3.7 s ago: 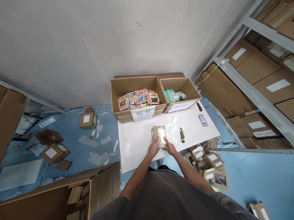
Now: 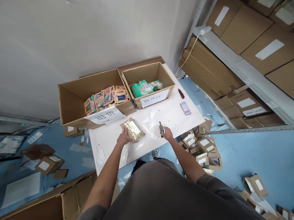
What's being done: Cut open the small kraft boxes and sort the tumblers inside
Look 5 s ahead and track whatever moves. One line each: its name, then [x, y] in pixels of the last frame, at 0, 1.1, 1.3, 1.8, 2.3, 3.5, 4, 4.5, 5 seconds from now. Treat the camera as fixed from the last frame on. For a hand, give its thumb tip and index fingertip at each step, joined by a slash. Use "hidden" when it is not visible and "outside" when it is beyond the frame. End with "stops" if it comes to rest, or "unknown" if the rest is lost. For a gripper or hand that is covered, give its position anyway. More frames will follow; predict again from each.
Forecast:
small taped kraft box: [132, 130] [132, 136] [132, 137] [133, 136] [133, 137] [136, 134] [134, 136] [130, 143] [132, 142]
black and yellow utility knife: [161, 129] [132, 132] [132, 133] [132, 133] [133, 135] [148, 136] [147, 131] [140, 130] [144, 134]
left hand: [134, 140]/[126, 127] [136, 143]/[127, 133] [135, 144]/[126, 132] [136, 144]/[127, 131] [135, 144]/[126, 131] [136, 144]/[128, 132] [139, 147]/[140, 139] [137, 148]/[137, 141] [137, 149]/[137, 141]
right hand: [163, 132]/[163, 127] [134, 135]/[130, 128] [134, 135]/[130, 130] [134, 135]/[131, 130] [134, 137]/[132, 132] [148, 140]/[147, 132] [142, 137]/[147, 128] [139, 139]/[139, 128] [144, 135]/[143, 131]

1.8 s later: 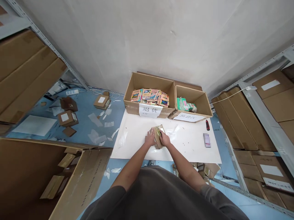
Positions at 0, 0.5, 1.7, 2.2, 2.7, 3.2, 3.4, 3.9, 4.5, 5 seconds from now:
small taped kraft box: [158, 136] [158, 137] [160, 136] [159, 136] [153, 141] stops
black and yellow utility knife: [160, 133] [160, 136] [174, 145] [172, 140] [168, 136] [173, 141] [173, 149] [176, 154] [175, 147] [172, 142]
left hand: [158, 144]/[155, 129] [158, 144]/[155, 129] [157, 144]/[155, 131] [159, 149]/[162, 142] [157, 149]/[158, 143] [156, 149]/[159, 142] [156, 149]/[160, 137] [156, 149]/[159, 137] [156, 149]/[159, 142] [160, 147]/[159, 143]
right hand: [161, 136]/[159, 130] [160, 138]/[159, 132] [172, 148]/[172, 140] [164, 141]/[170, 136] [161, 141]/[164, 132] [169, 141]/[168, 137] [168, 149]/[167, 145] [169, 151]/[166, 147] [168, 145]/[169, 143] [164, 141]/[168, 139]

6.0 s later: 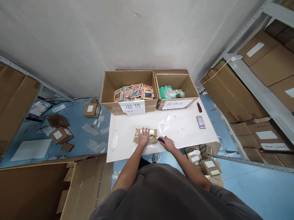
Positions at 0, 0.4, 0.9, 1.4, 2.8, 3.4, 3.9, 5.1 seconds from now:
small taped kraft box: [145, 136] [146, 135] [145, 137] [150, 139] stops
black and yellow utility knife: [161, 141] [168, 138] [161, 135] [161, 138] [161, 141] [166, 147] [169, 146] [164, 139]
left hand: [150, 135]/[150, 129] [150, 134]/[150, 129] [149, 135]/[146, 131] [146, 147]/[151, 143] [153, 149]/[154, 138] [153, 148]/[153, 137] [152, 143]/[150, 132] [151, 136]/[150, 132]
right hand: [160, 142]/[160, 137] [167, 141]/[167, 137] [154, 135]/[160, 134] [157, 138]/[161, 136] [161, 143]/[163, 143] [160, 146]/[165, 148] [166, 143]/[168, 148] [167, 142]/[167, 139]

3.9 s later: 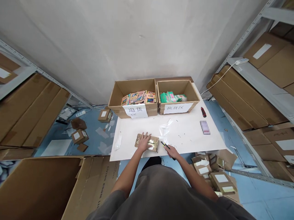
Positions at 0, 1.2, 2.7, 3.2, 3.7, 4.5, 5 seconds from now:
small taped kraft box: [147, 142] [148, 141] [156, 139] [157, 139] [158, 134] [156, 135] [155, 135]
black and yellow utility knife: [168, 149] [163, 142] [163, 141] [167, 146] [166, 145] [157, 135] [159, 140]
left hand: [152, 145]/[151, 135] [151, 138]/[151, 135] [151, 141]/[151, 139] [152, 143]/[153, 142] [151, 138]/[148, 132] [156, 144]/[153, 130] [154, 144]/[153, 131]
right hand: [164, 146]/[166, 151] [166, 145]/[167, 142] [161, 140]/[159, 138] [165, 143]/[164, 142] [163, 144]/[161, 140] [157, 137]/[157, 129] unknown

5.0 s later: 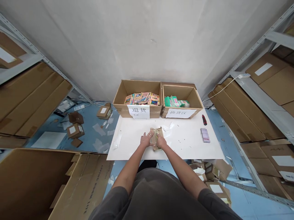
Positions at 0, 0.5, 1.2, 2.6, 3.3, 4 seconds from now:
small taped kraft box: [156, 138] [158, 138] [156, 138] [152, 139] stops
black and yellow utility knife: [160, 143] [162, 149] [169, 140] [168, 150] [167, 154] [165, 148]
left hand: [154, 147]/[154, 133] [156, 146]/[154, 133] [157, 147]/[151, 135] [156, 149]/[157, 141] [156, 145]/[155, 140] [156, 141]/[155, 135]

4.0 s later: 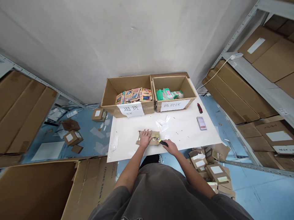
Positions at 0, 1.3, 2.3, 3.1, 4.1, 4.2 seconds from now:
black and yellow utility knife: [163, 142] [160, 128] [158, 128] [163, 146] [163, 144] [161, 143]
left hand: [153, 137]/[152, 131] [152, 142]/[147, 136] [152, 147]/[152, 139] [151, 147]/[151, 139] [150, 137]/[150, 130] [151, 137]/[150, 130]
right hand: [164, 145]/[163, 141] [157, 130]/[161, 128] [153, 132]/[156, 129] [158, 142]/[162, 146] [162, 143]/[161, 145] [160, 145]/[160, 142]

